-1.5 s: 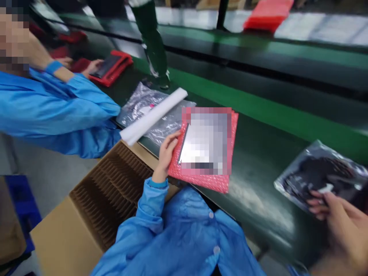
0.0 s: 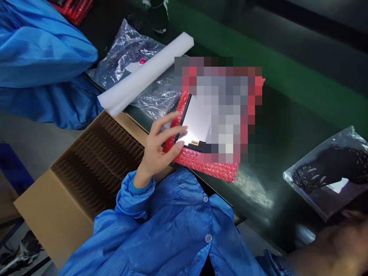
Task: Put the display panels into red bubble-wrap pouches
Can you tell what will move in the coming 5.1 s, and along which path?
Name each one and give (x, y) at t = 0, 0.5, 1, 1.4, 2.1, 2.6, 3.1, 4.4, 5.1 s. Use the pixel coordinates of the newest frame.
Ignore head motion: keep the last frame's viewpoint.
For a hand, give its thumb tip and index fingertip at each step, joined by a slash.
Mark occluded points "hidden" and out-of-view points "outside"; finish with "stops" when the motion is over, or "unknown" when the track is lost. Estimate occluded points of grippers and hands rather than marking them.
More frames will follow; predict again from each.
black flex cable: hidden (289, 130) (216, 101) (204, 102) (205, 103) (204, 105) stops
left hand: (184, 141)/(188, 126) (194, 147)/(196, 143) (191, 150)/(190, 132) stops

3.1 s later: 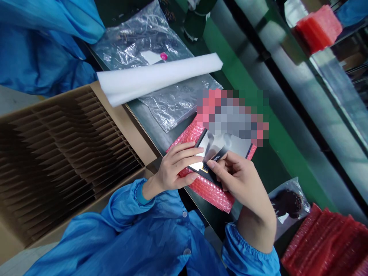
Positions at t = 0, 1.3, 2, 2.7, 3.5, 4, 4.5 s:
black flex cable: (228, 140) (227, 139) (226, 140) (224, 138) (219, 137) (223, 131) (221, 133)
left hand: (197, 176)/(203, 159) (198, 175)/(204, 159) (197, 175)/(203, 159) (197, 175)/(203, 160) (201, 172)/(215, 164) (205, 172)/(211, 159) (207, 174)/(209, 169)
right hand: (208, 162)/(218, 173) (207, 161)/(216, 171) (207, 161)/(217, 172) (207, 163)/(216, 167) (206, 168)/(214, 169) (215, 170)/(216, 166) unknown

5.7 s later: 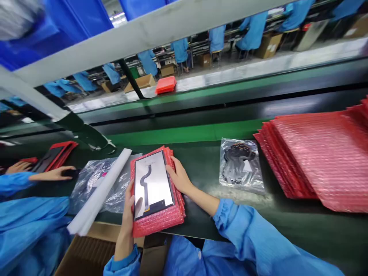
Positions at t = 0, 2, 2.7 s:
silver-backed display panel: (152, 183) (159, 208) (163, 178)
black flex cable: (143, 182) (144, 202) (149, 174)
stack of red bubble-wrap pouches: (156, 192) (163, 209) (166, 183)
left hand: (135, 192)/(134, 180) (131, 236)/(136, 226) (145, 202)/(152, 197)
right hand: (167, 165)/(169, 156) (165, 182)/(175, 183) (181, 159)/(180, 159)

